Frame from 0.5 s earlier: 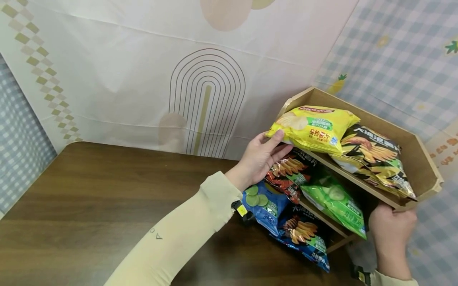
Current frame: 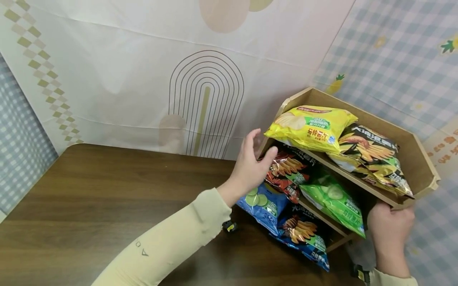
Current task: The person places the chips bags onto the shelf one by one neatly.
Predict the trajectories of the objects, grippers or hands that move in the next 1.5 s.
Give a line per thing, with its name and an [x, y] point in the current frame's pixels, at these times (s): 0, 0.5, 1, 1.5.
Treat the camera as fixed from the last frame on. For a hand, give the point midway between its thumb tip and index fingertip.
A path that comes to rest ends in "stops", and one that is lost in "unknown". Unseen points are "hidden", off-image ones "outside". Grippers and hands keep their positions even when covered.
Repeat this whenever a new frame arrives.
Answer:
left hand: [273, 140] [290, 153] [296, 151] unknown

